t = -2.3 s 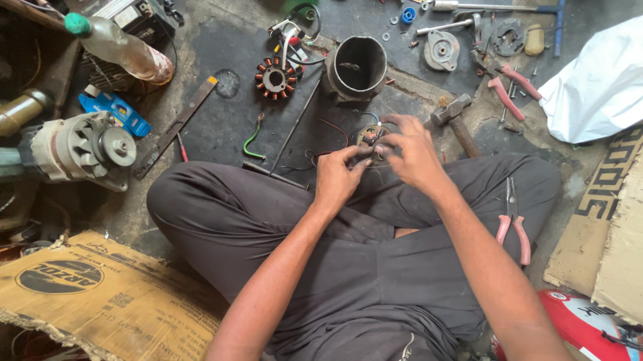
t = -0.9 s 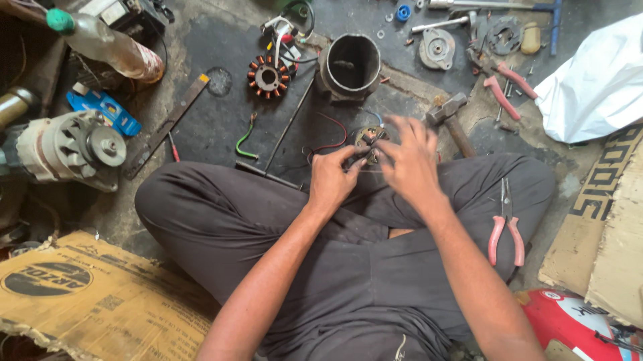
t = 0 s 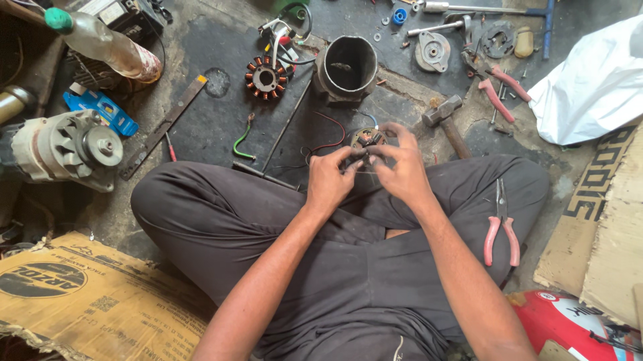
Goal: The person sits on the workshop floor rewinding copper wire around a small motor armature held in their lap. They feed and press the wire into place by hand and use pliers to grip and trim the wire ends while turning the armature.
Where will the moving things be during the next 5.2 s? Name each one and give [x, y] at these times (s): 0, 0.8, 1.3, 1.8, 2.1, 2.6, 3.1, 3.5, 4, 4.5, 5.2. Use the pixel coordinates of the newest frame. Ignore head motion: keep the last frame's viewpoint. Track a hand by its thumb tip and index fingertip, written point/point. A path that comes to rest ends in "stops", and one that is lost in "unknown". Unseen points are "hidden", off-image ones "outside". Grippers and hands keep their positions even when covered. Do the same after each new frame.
pink-handled needle-nose pliers: [501, 219] [501, 219] [501, 219] [501, 219] [501, 219] [501, 219] [501, 219] [501, 219] [456, 198] [399, 171] [401, 170]
short piece of copper wire: [367, 172] [370, 170] [371, 171] [371, 171] [367, 177] [367, 186] [365, 187] [363, 185] [371, 184] stops
left hand: [362, 162]/[359, 151] [364, 160]/[363, 148] [362, 160]/[362, 148] [363, 162]/[364, 149] [355, 169]/[370, 149] [352, 163]/[373, 152] [351, 160]/[370, 145] [348, 159]/[367, 146] [351, 162]/[368, 148] [349, 160]/[368, 147] [344, 162]/[368, 148]
right hand: [372, 161]/[369, 148] [373, 152]/[371, 143] [374, 156]/[371, 144] [370, 173]/[370, 150] [373, 171]/[374, 153] [374, 174]/[379, 159] [400, 187]/[406, 174] [475, 242]/[509, 240] [474, 231]/[457, 204] [398, 183]/[411, 178] [396, 178]/[407, 168]

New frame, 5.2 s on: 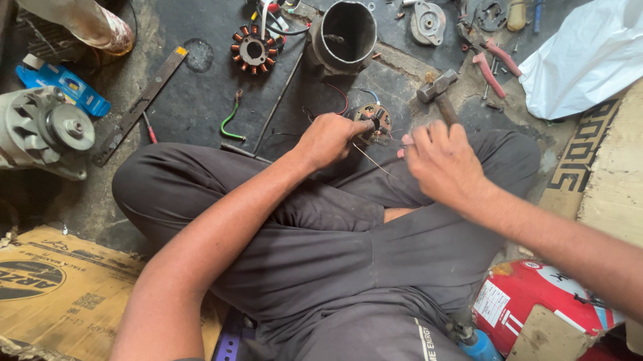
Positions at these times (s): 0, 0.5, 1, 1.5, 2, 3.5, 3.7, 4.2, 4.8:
round brush holder plate with leads: [373, 122] [373, 123] [375, 123] [382, 124] [392, 127] [392, 123] [392, 124] [382, 114] [384, 114]
pink-handled needle-nose pliers: [407, 145] [406, 135] [459, 195] [432, 264] [426, 265] stops
short piece of copper wire: [370, 158] [370, 159] [372, 159] [381, 158] [396, 160] hidden hidden hidden hidden
left hand: [346, 140]/[371, 124] [346, 141]/[370, 124] [355, 140]/[374, 124] [359, 142]/[381, 125] [380, 150]/[393, 128] [388, 142]/[390, 129] [385, 147]/[387, 123] [390, 145]/[385, 140] [391, 144]/[386, 127]
right hand: [404, 153]/[415, 142] [414, 145]/[419, 128] [487, 222]/[469, 192] [449, 306]/[445, 264] [432, 189]/[447, 157] [396, 140]/[401, 140] [394, 146]/[399, 142] [393, 138]/[392, 134] [392, 134]/[392, 135]

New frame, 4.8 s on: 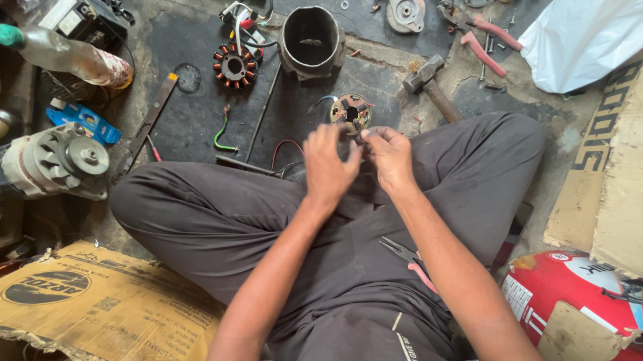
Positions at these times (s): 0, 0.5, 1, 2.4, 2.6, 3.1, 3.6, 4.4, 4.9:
right hand: [366, 132]/[367, 133] [368, 132]/[369, 134] [372, 136]/[389, 116] [368, 133]/[369, 134] [369, 135]/[369, 136] [372, 130]/[368, 137] [365, 139]/[371, 133] [365, 141]/[367, 136] [363, 144]/[376, 124]

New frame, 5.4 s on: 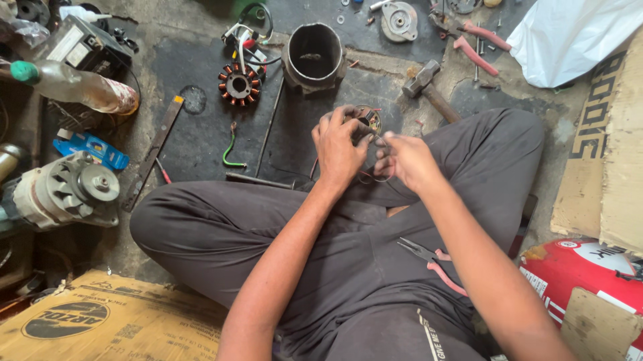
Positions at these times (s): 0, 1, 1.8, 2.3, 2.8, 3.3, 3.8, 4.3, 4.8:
pink-handled needle-nose pliers: [432, 260] [432, 260] [437, 256] [462, 201] [415, 151] [415, 152] [410, 158] [428, 161] [410, 156]
right hand: [384, 140]/[385, 136] [456, 265]/[470, 251] [453, 274]/[462, 254] [465, 233]/[452, 213] [422, 158]/[426, 147] [435, 168]/[428, 154] [418, 168]/[411, 168] [435, 175]/[441, 160] [411, 163]/[418, 151]

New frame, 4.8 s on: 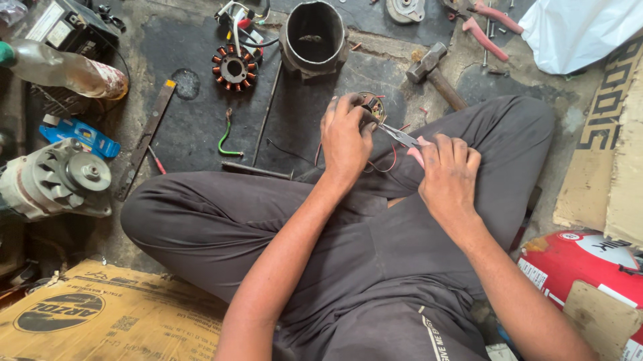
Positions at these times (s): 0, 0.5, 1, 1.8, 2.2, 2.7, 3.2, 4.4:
pink-handled needle-nose pliers: [414, 145] [413, 145] [418, 146] [414, 145] [413, 145] [412, 149] [433, 156] [412, 147]
right hand: [415, 154]/[423, 141] [416, 153]/[423, 142] [426, 158]/[429, 148] [431, 168]/[424, 147] [431, 170]/[419, 142] [427, 173]/[418, 173] [450, 183]/[438, 162] [436, 170]/[420, 165]

